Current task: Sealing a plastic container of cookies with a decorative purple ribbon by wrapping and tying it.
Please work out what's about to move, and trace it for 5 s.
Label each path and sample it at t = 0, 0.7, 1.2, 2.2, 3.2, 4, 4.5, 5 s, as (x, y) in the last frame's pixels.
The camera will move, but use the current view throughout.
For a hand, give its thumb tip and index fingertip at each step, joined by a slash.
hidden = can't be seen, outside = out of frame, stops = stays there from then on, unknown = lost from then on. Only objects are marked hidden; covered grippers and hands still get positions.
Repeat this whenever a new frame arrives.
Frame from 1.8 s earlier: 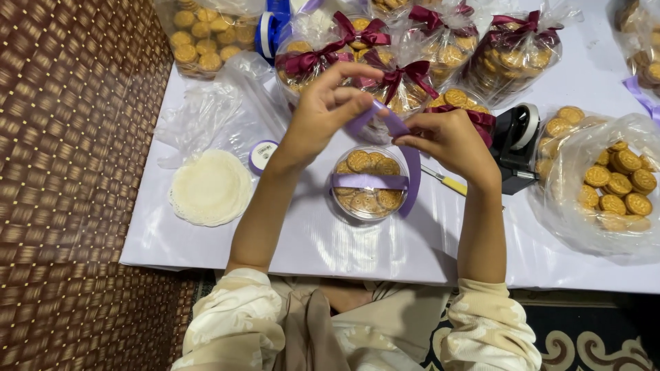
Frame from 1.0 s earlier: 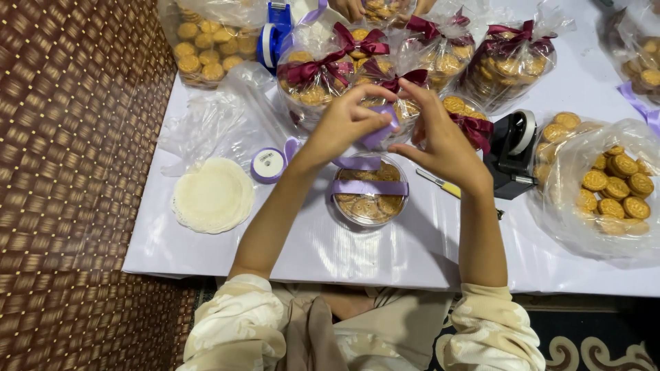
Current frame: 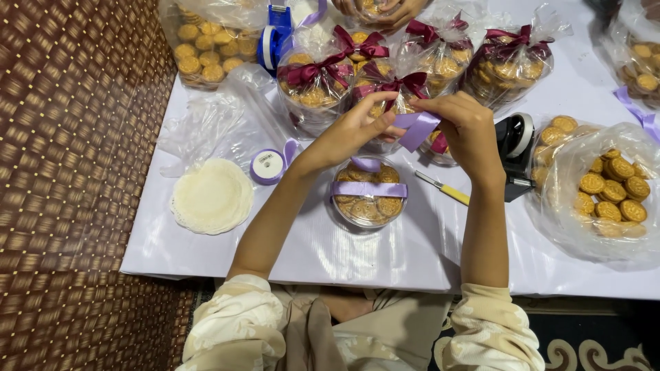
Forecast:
length of purple satin ribbon: (416, 127) (416, 127) (401, 129) (403, 137) (401, 136) (406, 138) (413, 135) (388, 140)
left hand: (391, 112)/(397, 94) (404, 169)/(413, 94) (398, 140)/(398, 82) (393, 126)/(396, 73) (398, 146)/(395, 76) (401, 143)/(409, 89) (407, 135)/(416, 102) (393, 113)/(401, 77)
right hand: (435, 109)/(414, 103) (430, 110)/(412, 106) (403, 123)/(403, 99) (409, 119)/(404, 117) (402, 123)/(401, 118) (389, 131)/(388, 121) (391, 129)/(392, 126) (375, 151)/(377, 152)

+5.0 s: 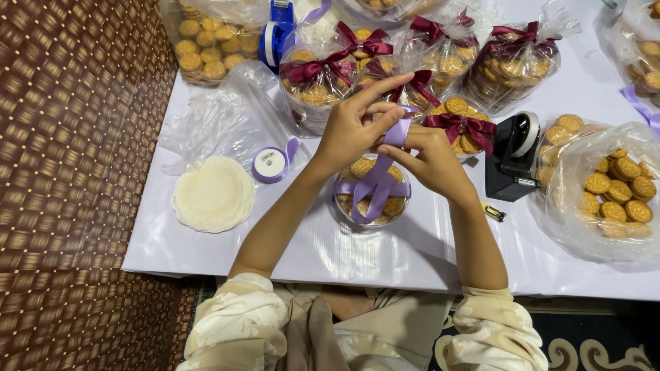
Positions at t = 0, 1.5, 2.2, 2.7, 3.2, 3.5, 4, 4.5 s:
length of purple satin ribbon: (393, 139) (438, 132) (419, 147) (411, 154) (421, 132) (422, 136) (415, 131) (397, 127)
left hand: (399, 111)/(408, 76) (393, 101)/(422, 80) (386, 140)/(410, 105) (405, 146)/(429, 114) (403, 137)/(422, 104) (411, 151)/(432, 117) (410, 135)/(420, 99) (401, 109)/(406, 82)
right hand: (380, 150)/(381, 151) (447, 125)/(423, 135) (447, 115)/(440, 87) (408, 171)/(400, 138) (430, 105)/(414, 100) (433, 103)/(416, 98) (408, 129)/(403, 136) (382, 148)/(376, 155)

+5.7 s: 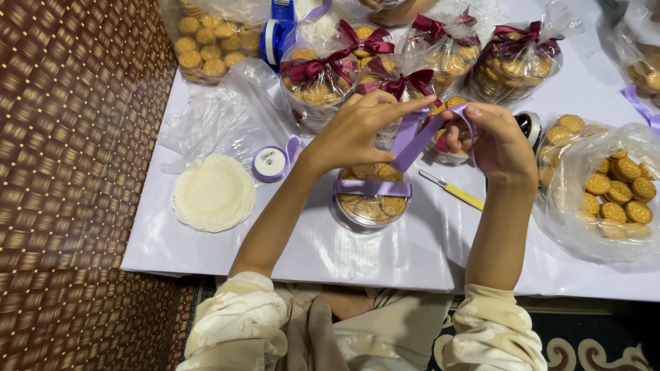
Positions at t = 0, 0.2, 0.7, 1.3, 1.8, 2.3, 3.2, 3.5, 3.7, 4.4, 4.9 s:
length of purple satin ribbon: (415, 138) (417, 136) (418, 135) (419, 137) (396, 136) (411, 148) (406, 142) (407, 129) (402, 107) (406, 111) (408, 116)
left hand: (401, 162)/(428, 99) (401, 172)/(429, 100) (396, 180)/(426, 117) (399, 184)/(431, 126) (372, 163)/(415, 107) (397, 187)/(428, 119) (394, 178)/(419, 118) (398, 163)/(415, 93) (405, 145)/(404, 72) (402, 127)/(415, 84) (405, 125)/(423, 86)
right hand: (473, 108)/(450, 113) (464, 101)/(444, 110) (474, 94)/(452, 97) (478, 92)/(454, 89) (513, 82)/(506, 62) (428, 110)/(413, 104) (425, 112)/(412, 105) (407, 124)/(408, 114) (417, 122)/(423, 107) (398, 125)/(402, 121) (395, 124)/(422, 114)

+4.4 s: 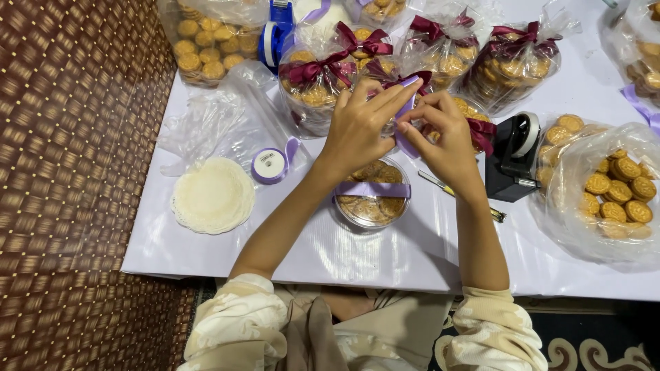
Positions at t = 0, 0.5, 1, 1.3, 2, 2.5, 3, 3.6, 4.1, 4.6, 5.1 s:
length of purple satin ribbon: (405, 111) (407, 117) (418, 115) (411, 120) (380, 123) (390, 128) (393, 125) (399, 130) (407, 154) (415, 154) (397, 141)
left hand: (401, 128)/(415, 84) (404, 125)/(422, 86) (409, 139)/(430, 96) (418, 147)/(416, 84) (381, 125)/(377, 82) (394, 152)/(390, 90) (399, 147)/(396, 93) (393, 151)/(405, 102) (402, 182)/(416, 131) (402, 197)/(424, 141) (396, 169)/(404, 107)
right hand: (398, 125)/(401, 121) (394, 125)/(421, 114) (394, 141)/(390, 118) (443, 109)/(397, 128) (390, 141)/(389, 149) (421, 132)/(417, 140) (407, 130)/(405, 115) (392, 133)/(400, 116) (420, 110)/(410, 106) (446, 94)/(432, 96) (395, 121)/(398, 106)

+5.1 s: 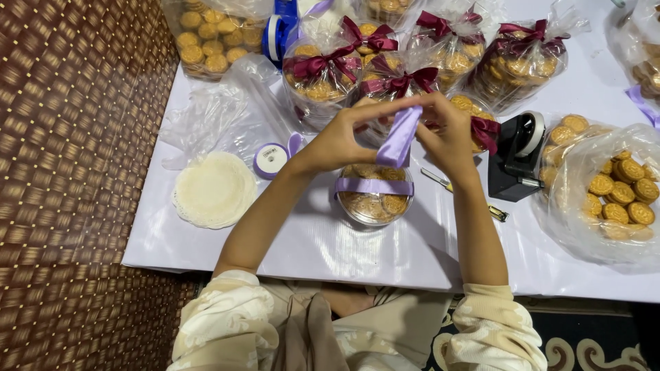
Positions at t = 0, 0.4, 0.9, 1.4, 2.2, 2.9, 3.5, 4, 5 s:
length of purple satin ribbon: (400, 137) (377, 99) (385, 107) (407, 117) (379, 108) (395, 121) (394, 108) (391, 112) (378, 132)
left hand: (399, 165)/(408, 102) (366, 115)/(374, 61) (372, 117)/(395, 78) (394, 131)/(415, 100) (387, 130)/(377, 66) (393, 152)/(391, 100) (397, 152)/(394, 98) (391, 154)/(389, 101) (375, 147)/(386, 108)
right hand: (399, 117)/(402, 101) (392, 129)/(397, 125) (382, 133)/(376, 123) (384, 128)/(419, 120) (402, 132)/(399, 145) (413, 122)/(404, 117) (393, 123)/(398, 93) (394, 108)/(392, 101) (377, 139)/(376, 138)

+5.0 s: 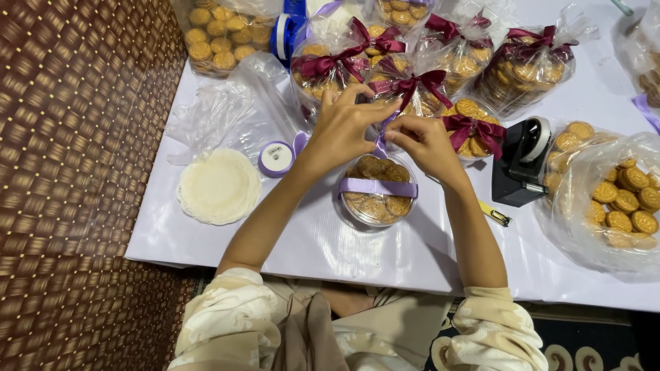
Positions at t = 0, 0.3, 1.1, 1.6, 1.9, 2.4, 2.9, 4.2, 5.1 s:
length of purple satin ribbon: (387, 129) (394, 123) (398, 122) (400, 119) (397, 119) (403, 119) (398, 120) (359, 98) (404, 166)
left hand: (383, 144)/(396, 105) (388, 140)/(402, 97) (383, 137)/(402, 105) (387, 136)/(396, 110) (381, 135)/(394, 107) (390, 139)/(415, 87) (382, 141)/(404, 80) (362, 123)/(359, 49) (410, 170)/(423, 114)
right hand: (385, 136)/(385, 135) (377, 134)/(392, 135) (400, 131)/(401, 124) (406, 117)/(408, 117) (406, 116)/(400, 114) (396, 129)/(406, 142) (402, 124)/(423, 105) (462, 119)/(454, 106) (399, 137)/(394, 134)

